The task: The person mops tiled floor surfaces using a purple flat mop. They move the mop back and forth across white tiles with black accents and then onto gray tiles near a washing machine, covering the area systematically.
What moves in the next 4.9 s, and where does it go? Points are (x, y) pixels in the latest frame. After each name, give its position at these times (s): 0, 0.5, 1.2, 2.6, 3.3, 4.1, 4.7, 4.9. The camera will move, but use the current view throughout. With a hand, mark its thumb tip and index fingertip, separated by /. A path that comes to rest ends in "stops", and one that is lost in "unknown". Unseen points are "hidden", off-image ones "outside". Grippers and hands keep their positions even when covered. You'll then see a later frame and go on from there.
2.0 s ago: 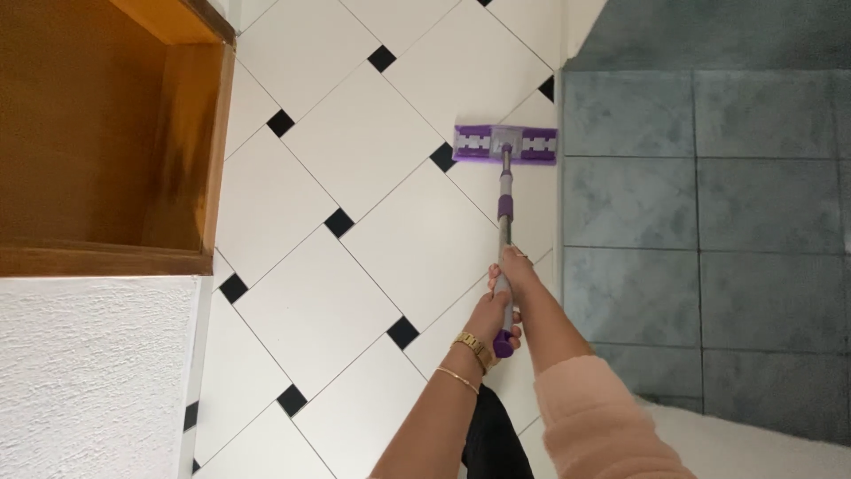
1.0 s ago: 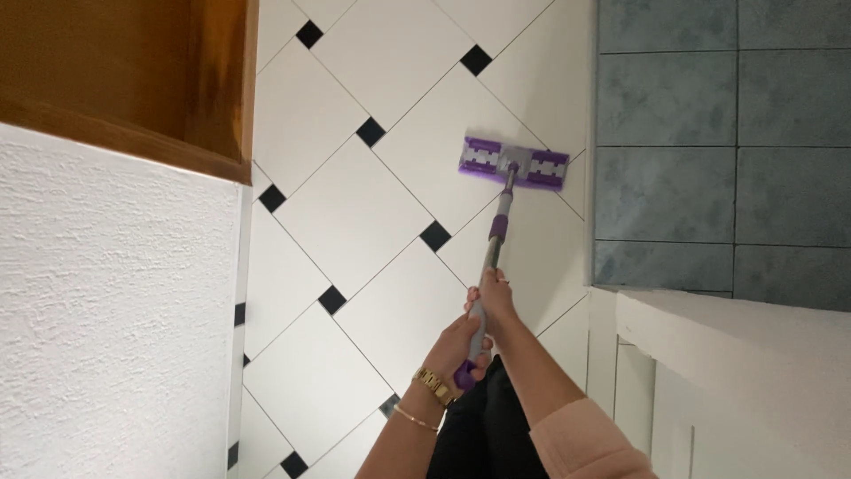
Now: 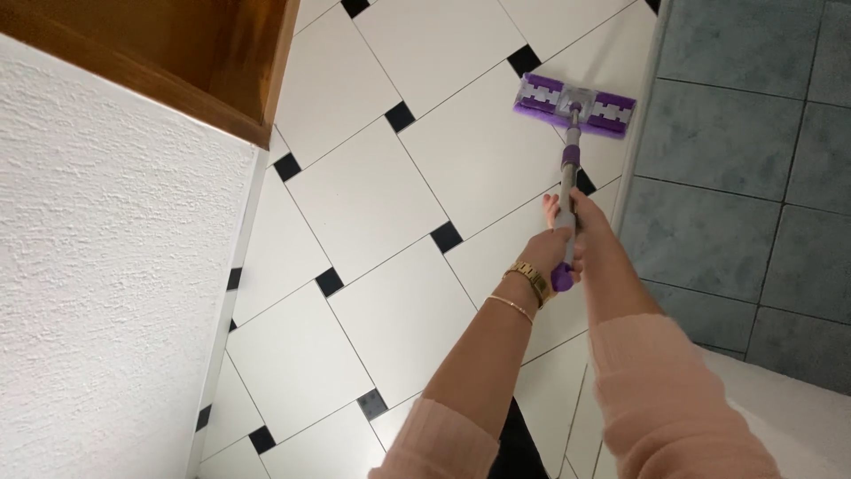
purple flat mop: (570, 157) (494, 254) (384, 393) (383, 260) (255, 451) outside outside outside
left hand: (568, 233)/(567, 237) (475, 334)/(479, 352) outside (352, 366)/(369, 357) (315, 467)/(323, 450) outside outside outside
right hand: (566, 190)/(550, 201) (490, 276)/(484, 283) (400, 408)/(394, 428) (403, 279)/(410, 297) (288, 440)/(293, 451) outside outside outside

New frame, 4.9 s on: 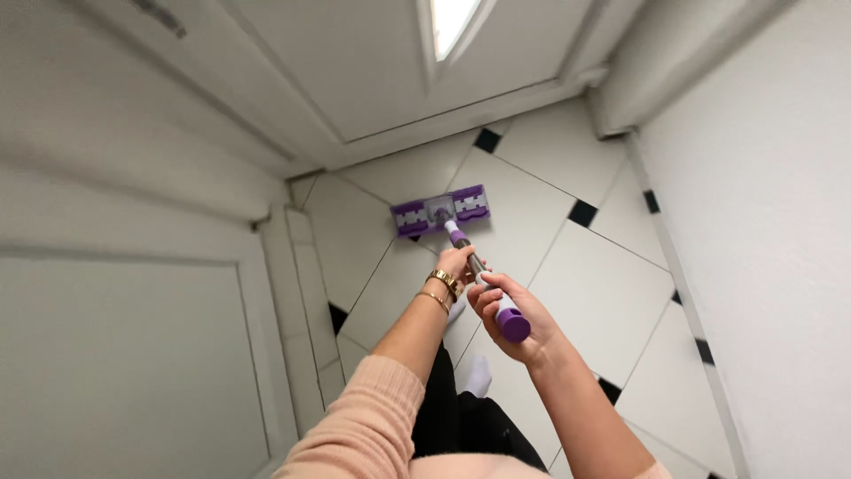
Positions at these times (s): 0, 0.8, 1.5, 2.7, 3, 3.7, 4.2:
purple flat mop: (459, 238) (333, 225) (288, 218) (427, 338) (462, 391) (481, 362) (468, 252)
left hand: (478, 246)/(471, 250) (374, 241)/(373, 248) (335, 242)/(338, 247) (458, 372)/(459, 369) (497, 421)/(496, 414) (508, 410)/(507, 407) (489, 289)/(487, 287)
right hand: (484, 276)/(488, 281) (357, 282)/(362, 278) (297, 261)/(303, 264) (456, 393)/(450, 404) (489, 459)/(484, 474) (531, 474)/outside (500, 331)/(499, 350)

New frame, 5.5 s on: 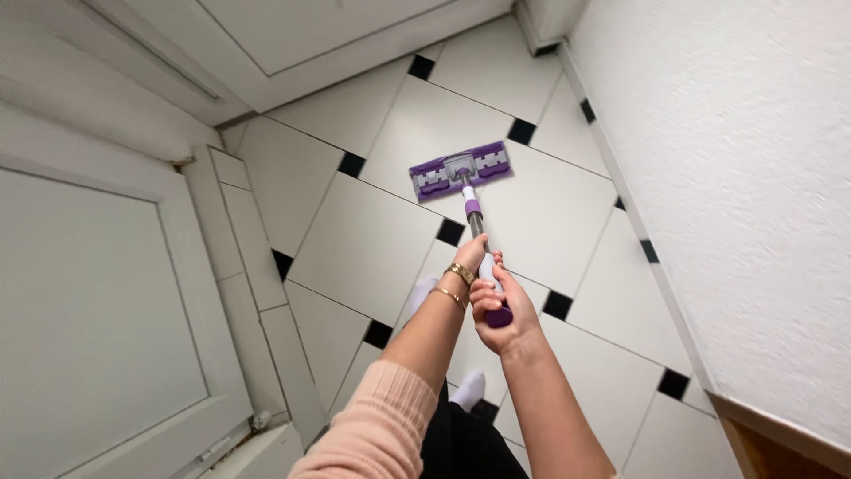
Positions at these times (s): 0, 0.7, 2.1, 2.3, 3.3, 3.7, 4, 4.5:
purple flat mop: (472, 208) (494, 209) (517, 30) (525, 45) (581, 113) (620, 225) (647, 305) (673, 424)
left hand: (509, 237)/(503, 248) (506, 257)/(506, 256) (530, 83)/(529, 98) (540, 96)/(541, 111) (595, 168)/(588, 186) (641, 270)/(623, 282) (660, 353)/(638, 361) (663, 474)/(629, 466)
right hand: (490, 265)/(488, 281) (526, 295)/(520, 314) (541, 75)/(534, 91) (554, 90)/(546, 105) (603, 162)/(593, 176) (641, 287)/(629, 303) (663, 381)/(650, 393) outside

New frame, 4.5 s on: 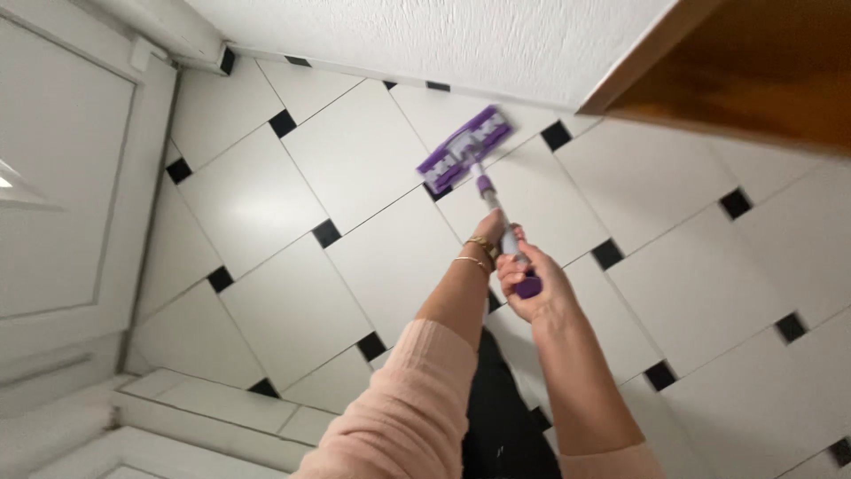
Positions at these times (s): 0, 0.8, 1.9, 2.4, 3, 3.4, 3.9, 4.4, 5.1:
purple flat mop: (484, 185) (566, 306) outside (635, 470) (579, 434) (422, 382) (242, 333) (125, 394) (164, 404)
left hand: (522, 217)/(522, 235) (567, 327)/(571, 336) outside/(623, 468) outside/(618, 451) (570, 396)/(578, 405) (448, 342)/(464, 352) (295, 302)/(311, 307) (200, 372)/(212, 367) (211, 423)/(233, 408)
right hand: (516, 242)/(510, 255) (597, 387)/(588, 394) outside outside outside (457, 446)/(461, 450) (270, 391)/(275, 389) (200, 381)/(207, 379) (219, 404)/(238, 386)

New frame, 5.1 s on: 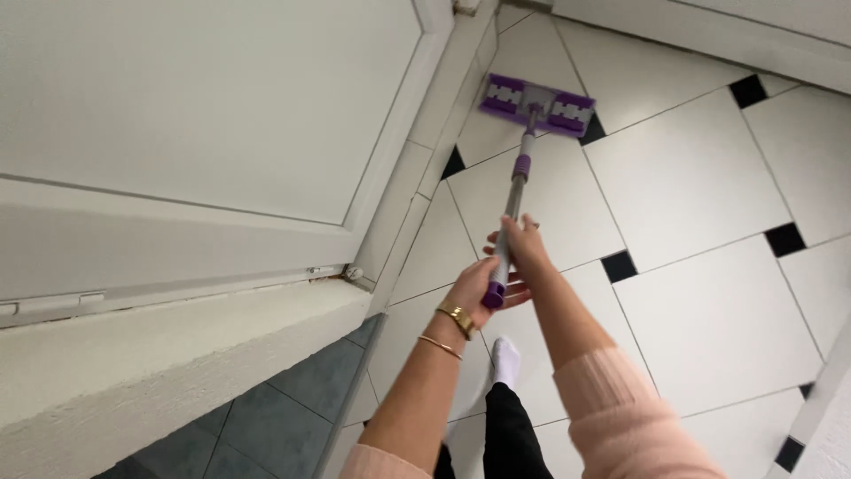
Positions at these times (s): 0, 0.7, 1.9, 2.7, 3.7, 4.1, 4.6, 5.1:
purple flat mop: (521, 166) (480, 207) (451, 288) (534, 180) (521, 362) (568, 318) (665, 223) (681, 253)
left hand: (505, 249)/(507, 253) (444, 297)/(449, 295) (406, 381)/(415, 367) (520, 260)/(521, 256) (467, 463)/(479, 443) (524, 415)/(517, 393) (626, 306)/(613, 292) (632, 334)/(618, 318)
right hand: (500, 213)/(507, 219) (474, 238)/(470, 248) (449, 320)/(443, 324) (530, 212)/(525, 223) (510, 379)/(492, 389) (550, 342)/(537, 358) (635, 252)/(621, 267) (646, 281)/(627, 293)

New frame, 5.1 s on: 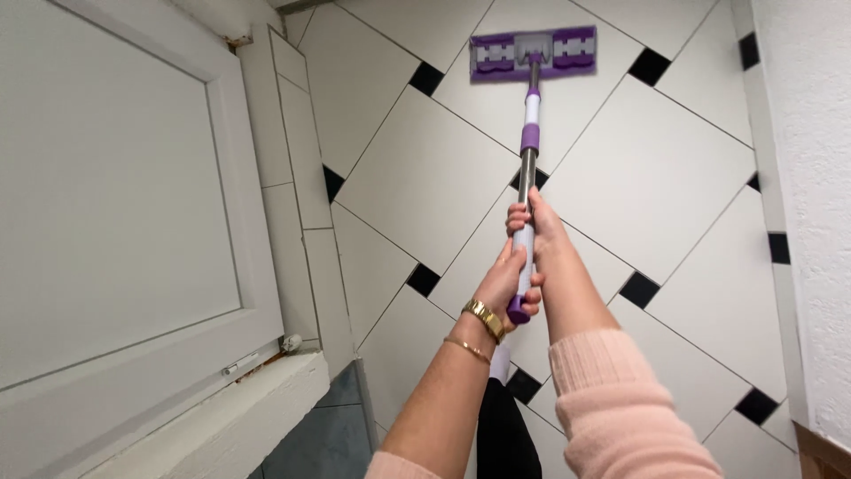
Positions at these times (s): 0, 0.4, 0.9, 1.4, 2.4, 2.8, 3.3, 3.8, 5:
purple flat mop: (531, 137) (539, 236) (534, 311) (593, 216) (680, 221) (625, 324) (543, 431) (613, 398) (694, 440)
left hand: (524, 241)/(514, 234) (514, 354)/(506, 334) (484, 442)/(495, 411) (557, 324)/(542, 302) (643, 326)/(623, 305) (563, 422)/(552, 389) outside outside/(540, 474) outside
right hand: (531, 182)/(521, 203) (533, 270)/(519, 290) (519, 334)/(501, 356) (567, 250)/(552, 270) (646, 255)/(625, 265) (593, 338)/(569, 347) (509, 425)/(485, 440) (569, 397)/(548, 393) (628, 417)/(627, 408)

